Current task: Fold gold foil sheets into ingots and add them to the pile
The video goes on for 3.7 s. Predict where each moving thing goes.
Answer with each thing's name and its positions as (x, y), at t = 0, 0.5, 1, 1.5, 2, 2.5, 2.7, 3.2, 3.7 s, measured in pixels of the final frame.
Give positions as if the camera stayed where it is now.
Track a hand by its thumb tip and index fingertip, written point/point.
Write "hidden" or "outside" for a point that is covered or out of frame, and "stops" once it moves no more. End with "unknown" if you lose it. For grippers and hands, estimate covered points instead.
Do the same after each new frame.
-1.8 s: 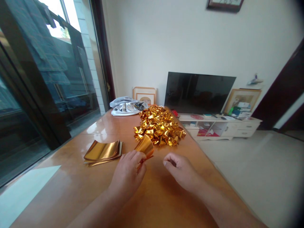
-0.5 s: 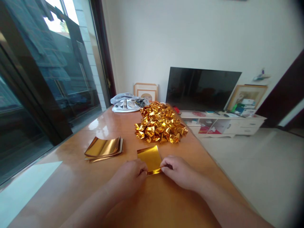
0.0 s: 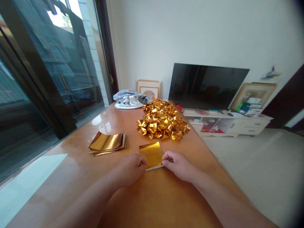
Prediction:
left hand: (141, 169)/(145, 170) (142, 169)/(145, 169) (143, 169)/(150, 168) (144, 169)/(151, 167) (145, 170)/(158, 170) stops
right hand: (164, 163)/(164, 164) (164, 163)/(164, 163) (164, 163)/(164, 163) (164, 163)/(164, 163) (168, 161)/(166, 162) (174, 178)/(162, 165) (176, 178)/(165, 166) (166, 176)/(162, 175) (164, 176)/(158, 171)

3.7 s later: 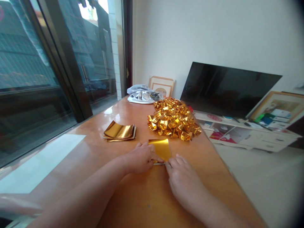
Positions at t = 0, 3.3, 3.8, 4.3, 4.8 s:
left hand: (152, 161)/(164, 164) (151, 160)/(163, 165) (150, 160)/(164, 162) (148, 159)/(156, 162) (148, 160)/(154, 164)
right hand: (171, 171)/(164, 166) (179, 169)/(175, 173) (180, 162)/(177, 165) (176, 166)/(174, 170) (175, 158)/(172, 159)

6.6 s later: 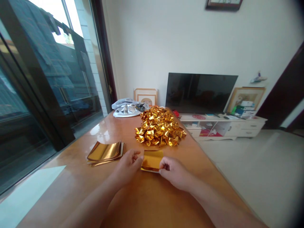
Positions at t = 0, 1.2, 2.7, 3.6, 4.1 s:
left hand: (143, 157)/(142, 156) (143, 162)/(145, 163) (146, 172)/(150, 174) (143, 170)/(144, 172) (142, 169)/(145, 170)
right hand: (162, 172)/(162, 171) (163, 160)/(158, 154) (167, 172)/(164, 174) (162, 167)/(166, 173) (163, 166)/(166, 171)

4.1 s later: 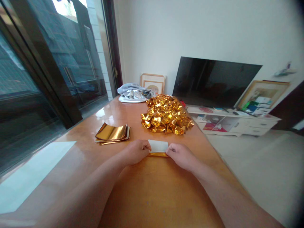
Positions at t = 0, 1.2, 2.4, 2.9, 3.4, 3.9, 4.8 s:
left hand: (147, 152)/(150, 153) (147, 154)/(149, 154) (155, 158)/(162, 158) (156, 158)/(160, 158) (152, 158)/(159, 160) (154, 159)/(160, 158) (147, 155)/(153, 156)
right hand: (167, 151)/(170, 156) (168, 156)/(171, 158) (168, 157)/(170, 159) (169, 156)/(170, 157) (168, 161)/(164, 161) (160, 177)/(165, 155) (165, 169)/(158, 163)

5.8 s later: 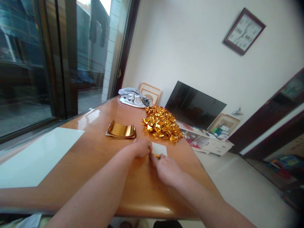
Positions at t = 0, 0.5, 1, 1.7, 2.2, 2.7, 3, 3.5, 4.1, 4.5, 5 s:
gold foil sheet with white back: (159, 150) (159, 150) (159, 149) (160, 150) (160, 149) (160, 149) (158, 150) (162, 148) (163, 139) (163, 142) (158, 153)
left hand: (148, 153)/(151, 155) (151, 151)/(150, 153) (150, 152)/(150, 152) (150, 151)/(149, 153) (149, 151)/(149, 153) (149, 150)/(150, 152) (149, 146)/(150, 148) (156, 141)/(153, 144) (161, 141)/(158, 140) (156, 143)/(155, 145) (149, 144)/(152, 143)
right hand: (161, 167)/(152, 153) (160, 167)/(154, 156) (165, 166)/(159, 157) (173, 166)/(166, 158) (175, 166)/(168, 160) (169, 149)/(167, 151) (162, 150)/(161, 143) (167, 147)/(165, 146) (169, 142)/(168, 142) (173, 137)/(168, 139) (164, 151)/(164, 152)

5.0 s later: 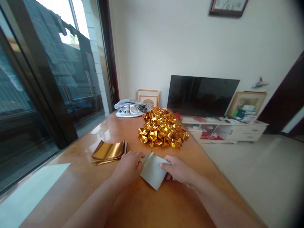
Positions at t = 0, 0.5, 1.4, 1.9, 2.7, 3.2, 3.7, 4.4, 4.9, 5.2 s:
gold foil sheet with white back: (154, 170) (156, 181) (157, 184) (154, 179) (154, 173) stops
left hand: (140, 162)/(145, 160) (145, 164)/(148, 164) (147, 175)/(149, 182) (152, 170)/(147, 181) (148, 173)/(149, 173) (148, 172)/(148, 174) (149, 173)/(147, 181) (156, 206)/(154, 184) (157, 203)/(153, 183) (157, 199)/(153, 181)
right hand: (161, 166)/(162, 168) (169, 178)/(165, 175) (173, 183)/(163, 180) (165, 176)/(166, 180) (163, 171)/(166, 174) (163, 170)/(161, 172) (161, 175)/(162, 177) (161, 177)/(162, 177) stops

